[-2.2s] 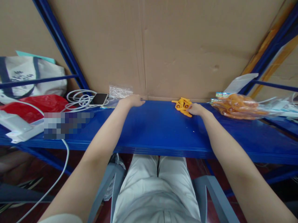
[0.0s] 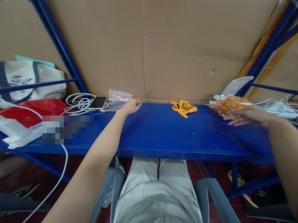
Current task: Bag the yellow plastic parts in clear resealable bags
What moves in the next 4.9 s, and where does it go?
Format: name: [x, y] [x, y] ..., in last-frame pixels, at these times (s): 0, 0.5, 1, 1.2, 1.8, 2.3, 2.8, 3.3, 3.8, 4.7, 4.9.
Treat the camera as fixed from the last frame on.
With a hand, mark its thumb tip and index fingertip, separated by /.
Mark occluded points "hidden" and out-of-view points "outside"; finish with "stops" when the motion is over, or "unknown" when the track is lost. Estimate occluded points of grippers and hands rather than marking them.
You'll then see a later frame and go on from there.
clear resealable bag with colorful header: [231, 105] [231, 105] [230, 105] [231, 100] [212, 93] [170, 96] [164, 104] [165, 106] [171, 105] [171, 103] [171, 100]
left hand: [140, 105]/[140, 108] [141, 105]/[140, 108] [141, 105]/[141, 108] [141, 105]/[141, 108] [142, 107]/[143, 110] [156, 114]/[155, 102] [155, 113]/[151, 111] [158, 108]/[151, 110] [164, 106]/[162, 104] [158, 98]/[159, 99] [159, 98]/[160, 99]
right hand: [229, 112]/[224, 113] [233, 112]/[228, 112] [233, 108]/[230, 106] [230, 99]/[226, 99] [205, 88]/[200, 93] [174, 88]/[170, 92] [177, 91]/[173, 97] [173, 105]/[174, 93] [177, 101]/[175, 105] unknown

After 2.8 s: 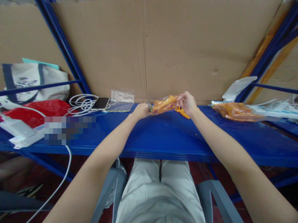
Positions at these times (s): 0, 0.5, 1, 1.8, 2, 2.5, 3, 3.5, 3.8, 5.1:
clear resealable bag with colorful header: [166, 104] [167, 106] [173, 106] [173, 103] [174, 101] [174, 100] [177, 94] [176, 90] [172, 79] [174, 76]
left hand: [157, 114]/[153, 111] [160, 108]/[153, 110] [166, 107]/[164, 105] [160, 99]/[161, 100] [161, 99]/[162, 99] [165, 99]/[165, 102] [167, 89]/[168, 89] [165, 79]/[163, 83] [156, 67]/[157, 75] [157, 80]/[157, 74]
right hand: [179, 91]/[175, 98] [175, 105]/[176, 94] [179, 102]/[177, 106] unknown

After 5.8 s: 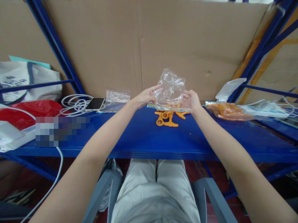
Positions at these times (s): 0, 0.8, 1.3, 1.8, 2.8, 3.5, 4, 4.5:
clear resealable bag with colorful header: [170, 90] [170, 106] [167, 112] [173, 106] [127, 81] hidden hidden [115, 102]
left hand: [158, 99]/[163, 84] [158, 102]/[157, 86] [156, 105]/[156, 88] [159, 101]/[157, 85] [120, 96]/[128, 92] unknown
right hand: [182, 90]/[182, 91] [181, 95]/[181, 99] [177, 99]/[179, 101] [188, 93]/[190, 100] [191, 97]/[193, 97] [185, 100]/[186, 97] [184, 101]/[184, 98] [178, 104]/[178, 102]

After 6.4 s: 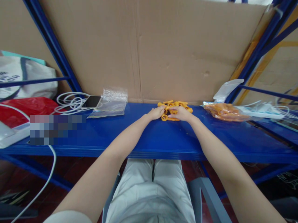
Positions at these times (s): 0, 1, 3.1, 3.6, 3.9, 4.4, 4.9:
pile of yellow plastic parts: [174, 110] [174, 110] [166, 110] stops
clear resealable bag with colorful header: [226, 111] [227, 111] [194, 96] [168, 102] [151, 97] [152, 102] [155, 95]
left hand: [164, 109]/[167, 108] [168, 113]/[169, 107] [169, 104]/[172, 106] [153, 96]/[154, 97] [138, 92]/[140, 90] [146, 95]/[150, 95] [149, 96]/[147, 91]
right hand: [168, 115]/[168, 111] [219, 111]/[214, 106] [213, 87]/[211, 94] [189, 93]/[190, 100] [172, 97]/[169, 96] [162, 100]/[161, 103] [166, 80]/[166, 83]

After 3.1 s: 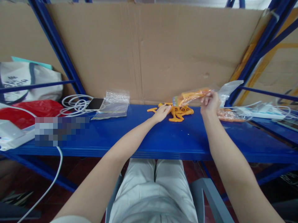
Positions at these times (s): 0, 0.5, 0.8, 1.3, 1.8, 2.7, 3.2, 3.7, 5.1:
clear resealable bag with colorful header: [195, 97] [169, 104] [152, 99] [154, 103] [156, 97] [159, 92] [164, 76] [166, 89] [154, 95]
left hand: [170, 105]/[173, 107] [154, 98]/[155, 99] [139, 94]/[142, 93] [147, 97]/[152, 97] [150, 98]/[148, 93] [151, 82]/[151, 83] [148, 67]/[147, 71] [142, 79]/[147, 88] [142, 94]/[142, 99]
right hand: [213, 88]/[211, 96] [189, 95]/[191, 101] [173, 98]/[170, 98] [163, 102]/[162, 104] [167, 82]/[167, 85] [171, 71]/[173, 76] [177, 70]/[178, 71] [184, 83]/[181, 88] [167, 98]/[170, 103]

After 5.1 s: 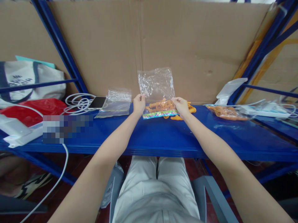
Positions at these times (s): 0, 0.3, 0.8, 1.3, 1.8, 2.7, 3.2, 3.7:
clear resealable bag with colorful header: [157, 93] [158, 90] [164, 102] [162, 101] [165, 105] [172, 92] [146, 76] [117, 103]
left hand: [144, 93]/[145, 98] [143, 93]/[143, 97] [151, 97]/[150, 100] [148, 101]/[149, 94] [150, 104]/[151, 92] [168, 118]/[176, 105] [141, 100]/[150, 94] [116, 115]/[121, 111]
right hand: [170, 96]/[172, 101] [172, 94]/[173, 99] [174, 93]/[175, 99] [172, 96]/[177, 93] [174, 98]/[174, 89] [180, 91]/[184, 83] [178, 94]/[185, 81] [171, 98]/[175, 86]

